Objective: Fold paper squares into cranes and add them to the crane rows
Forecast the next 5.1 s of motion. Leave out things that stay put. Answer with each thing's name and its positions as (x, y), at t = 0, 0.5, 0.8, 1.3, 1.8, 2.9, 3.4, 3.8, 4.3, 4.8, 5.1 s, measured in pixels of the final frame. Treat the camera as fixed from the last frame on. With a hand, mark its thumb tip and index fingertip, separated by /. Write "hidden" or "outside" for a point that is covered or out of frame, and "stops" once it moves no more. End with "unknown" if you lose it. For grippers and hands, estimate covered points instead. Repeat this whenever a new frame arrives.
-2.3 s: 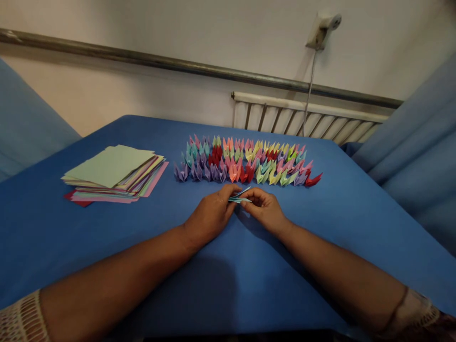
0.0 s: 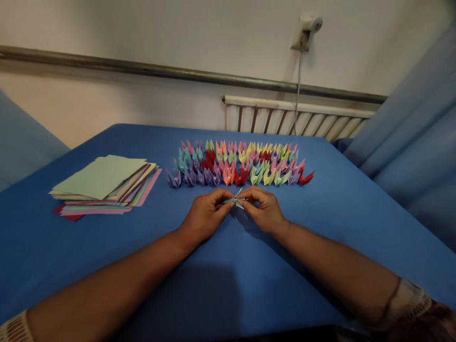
right hand: (239, 201)/(235, 202) (240, 197)/(238, 205) (241, 197)/(239, 199) (238, 202)/(240, 201) (237, 203)/(239, 200) (239, 199)/(237, 199) (235, 201)/(236, 202) (238, 197)/(238, 195) (233, 202)/(236, 205) (236, 201)/(238, 200) (240, 202)/(241, 190)

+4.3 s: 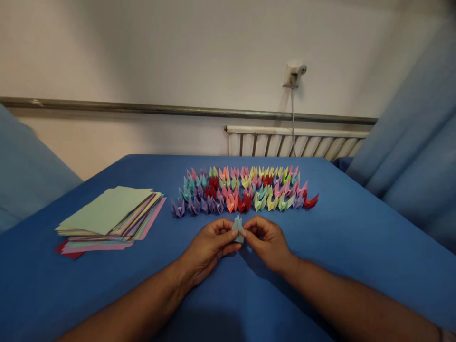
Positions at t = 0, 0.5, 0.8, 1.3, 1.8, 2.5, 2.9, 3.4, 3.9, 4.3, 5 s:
light blue paper crane: (238, 230) (239, 229) (242, 235) (242, 235) (244, 239) (242, 236) (241, 239) (241, 238) (240, 234) (242, 229) (241, 234)
left hand: (242, 232)/(235, 232) (240, 230)/(237, 228) (244, 234)/(241, 234) (242, 234)/(243, 235) (246, 236)/(245, 239) (243, 231)/(243, 233) (245, 231)/(245, 235) (245, 230)/(247, 236) (244, 226)/(247, 234) (246, 232)/(246, 231) (248, 235)/(243, 235)
right hand: (240, 232)/(244, 235) (244, 231)/(245, 230) (247, 232)/(248, 219) (247, 232)/(244, 225) (250, 234)/(243, 228) (246, 237)/(243, 225) (248, 239)/(240, 229) (248, 239)/(241, 234) (244, 235)/(239, 232) (246, 230)/(245, 231) (245, 236)/(242, 231)

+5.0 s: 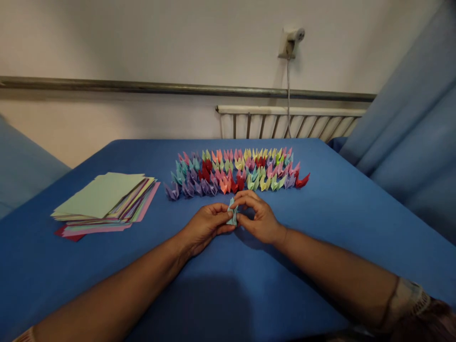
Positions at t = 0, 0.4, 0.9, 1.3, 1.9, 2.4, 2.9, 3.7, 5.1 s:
light blue paper crane: (232, 214) (233, 215) (230, 219) (231, 222) (230, 225) (230, 226) (231, 228) (232, 226) (232, 222)
left hand: (238, 214)/(234, 214) (238, 215)/(235, 216) (237, 215)/(235, 218) (238, 217)/(237, 221) (240, 219)/(237, 222) (240, 220)/(237, 224) (240, 221)/(241, 225) (238, 219)/(239, 223) (238, 218)/(237, 222)
right hand: (236, 215)/(232, 210) (235, 211)/(236, 214) (235, 211)/(236, 215) (236, 216)/(238, 216) (236, 217)/(240, 219) (235, 216)/(241, 220) (238, 206)/(240, 220) (235, 218)/(238, 215) (240, 217)/(237, 218)

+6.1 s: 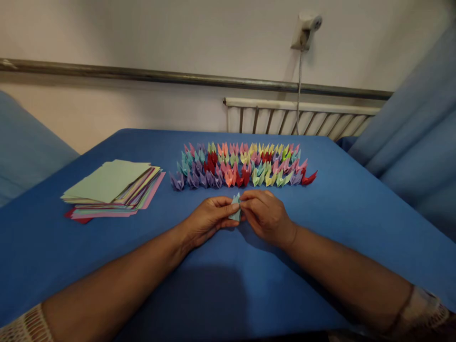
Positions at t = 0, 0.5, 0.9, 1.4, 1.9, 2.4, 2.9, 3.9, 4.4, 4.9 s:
right hand: (245, 210)/(240, 211) (245, 210)/(240, 209) (245, 209)/(241, 207) (245, 211)/(240, 211) (245, 211)/(242, 210) (242, 213)/(241, 208) (246, 210)/(243, 209) (245, 198)/(243, 209) (240, 204)/(243, 206) (240, 205)/(243, 209)

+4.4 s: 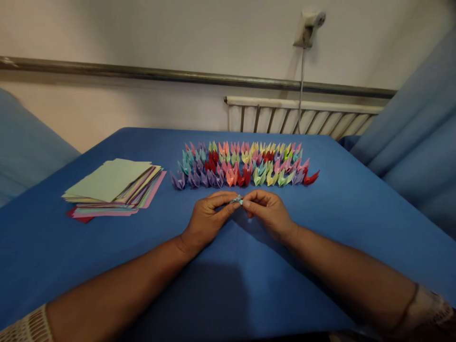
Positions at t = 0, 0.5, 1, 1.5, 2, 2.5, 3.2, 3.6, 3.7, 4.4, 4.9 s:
left hand: (240, 205)/(244, 201) (242, 205)/(245, 204) (243, 208)/(242, 200) (243, 207)/(243, 204) (242, 205)/(241, 203) (242, 202)/(243, 204) (240, 191)/(239, 196) (240, 193)/(238, 194) (239, 192)/(237, 195) stops

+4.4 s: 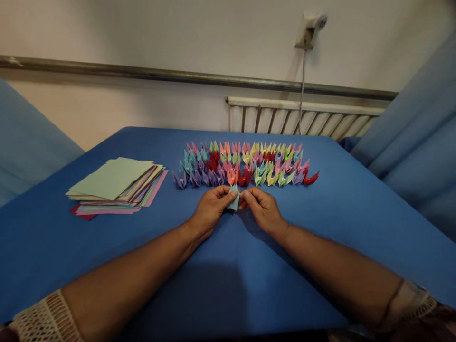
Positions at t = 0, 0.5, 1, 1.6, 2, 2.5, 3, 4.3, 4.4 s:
left hand: (240, 192)/(238, 197) (240, 194)/(239, 197) (239, 195)/(240, 193) (238, 200)/(235, 199) (238, 200)/(235, 199) (238, 204)/(238, 205) (239, 205)/(240, 206) (235, 206)/(237, 205) (235, 206)/(237, 205)
right hand: (243, 194)/(240, 201) (239, 199)/(239, 203) (244, 195)/(245, 198) (241, 201)/(246, 195) (244, 199)/(245, 194) (247, 200)/(243, 197) (245, 204)/(243, 201) stops

